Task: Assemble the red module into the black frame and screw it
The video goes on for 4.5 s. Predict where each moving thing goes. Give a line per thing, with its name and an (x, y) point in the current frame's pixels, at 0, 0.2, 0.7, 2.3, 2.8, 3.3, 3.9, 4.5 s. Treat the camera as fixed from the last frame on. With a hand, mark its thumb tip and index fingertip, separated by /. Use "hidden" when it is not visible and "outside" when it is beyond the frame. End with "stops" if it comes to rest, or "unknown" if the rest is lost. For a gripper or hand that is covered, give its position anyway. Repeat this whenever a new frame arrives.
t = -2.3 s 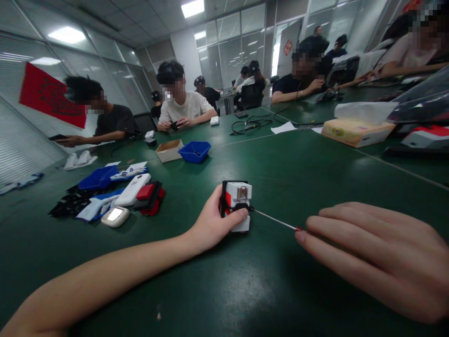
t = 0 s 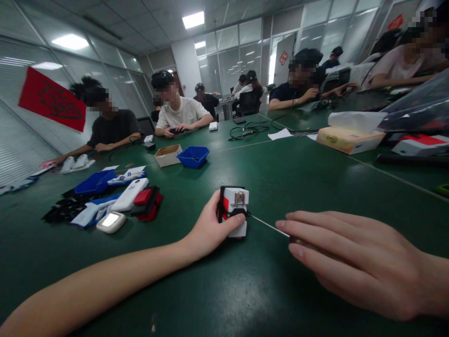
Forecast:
screwdriver: (288, 236) (288, 234) (288, 235) (282, 245) (281, 245) (280, 245) (277, 249) (279, 251)
right hand: (311, 263)/(288, 252) (317, 256)/(289, 246) (318, 263)/(288, 253) (330, 259)/(292, 256) unknown

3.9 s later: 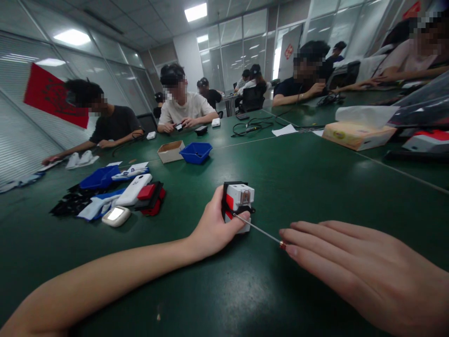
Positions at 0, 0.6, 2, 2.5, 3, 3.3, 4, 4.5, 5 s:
screwdriver: (281, 243) (283, 245) (281, 240) (286, 246) (290, 252) (292, 246) (285, 263) (285, 267) (289, 269)
left hand: (249, 213)/(240, 193) (252, 215)/(242, 192) (252, 216)/(243, 195) (257, 224)/(249, 194) (257, 228)/(250, 195) (254, 220)/(245, 190) (255, 221)/(245, 191) stops
right hand: (323, 262)/(285, 254) (323, 267)/(288, 253) (308, 265)/(288, 253) unknown

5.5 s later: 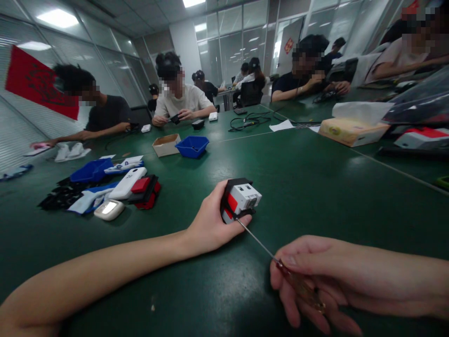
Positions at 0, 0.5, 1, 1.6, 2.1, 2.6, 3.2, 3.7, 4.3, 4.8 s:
screwdriver: (279, 264) (279, 267) (274, 244) (273, 243) (274, 244) (273, 244) (274, 245) (273, 243) (284, 213) (278, 197)
white and red module in black frame: (241, 199) (241, 200) (235, 192) (172, 153) (170, 160) stops
black plastic frame: (146, 191) (146, 191) (146, 191) (146, 191) (146, 191) (146, 191) (147, 179) (149, 169) (259, 213) (258, 203)
left hand: (251, 218)/(242, 186) (253, 217)/(244, 188) (242, 191)/(239, 185) (174, 166)/(167, 154) (177, 164)/(169, 154) (179, 160)/(169, 151) (166, 187)/(164, 171) (158, 165)/(152, 161) (284, 260)/(261, 231) (169, 201)/(180, 175)
right hand: (276, 258)/(278, 291) (281, 265)/(283, 283) (276, 245)/(276, 256) (275, 244)/(276, 258) (276, 245)/(277, 260) (276, 246)/(276, 259) (276, 246)/(275, 259) (275, 245)/(273, 257) (272, 218)/(264, 216) (270, 204)/(258, 191)

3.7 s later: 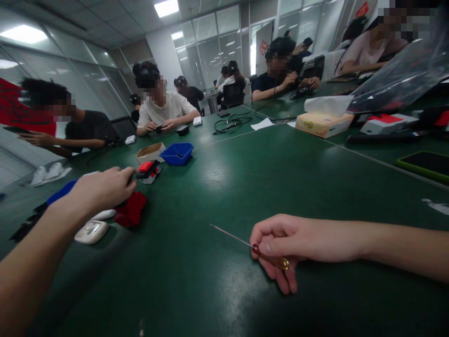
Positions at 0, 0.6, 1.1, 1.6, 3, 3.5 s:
screwdriver: (253, 247) (264, 214) (259, 198) (250, 194) (258, 202) (256, 200)
black plastic frame: (130, 185) (239, 217) (239, 207) (242, 210) (254, 217) (253, 217)
red module: (130, 209) (130, 209) (130, 209) (128, 207) (227, 221) (227, 220)
left hand: (140, 180)/(134, 175) (267, 262)/(245, 235) (150, 217)/(161, 188) (119, 222)/(138, 191) (228, 246)/(226, 197) (230, 247)/(225, 197)
right hand: (253, 250)/(257, 260) (252, 221)/(247, 219) (251, 206)/(241, 194) (245, 207)/(239, 203) (250, 212)/(261, 219) (249, 209)/(257, 215)

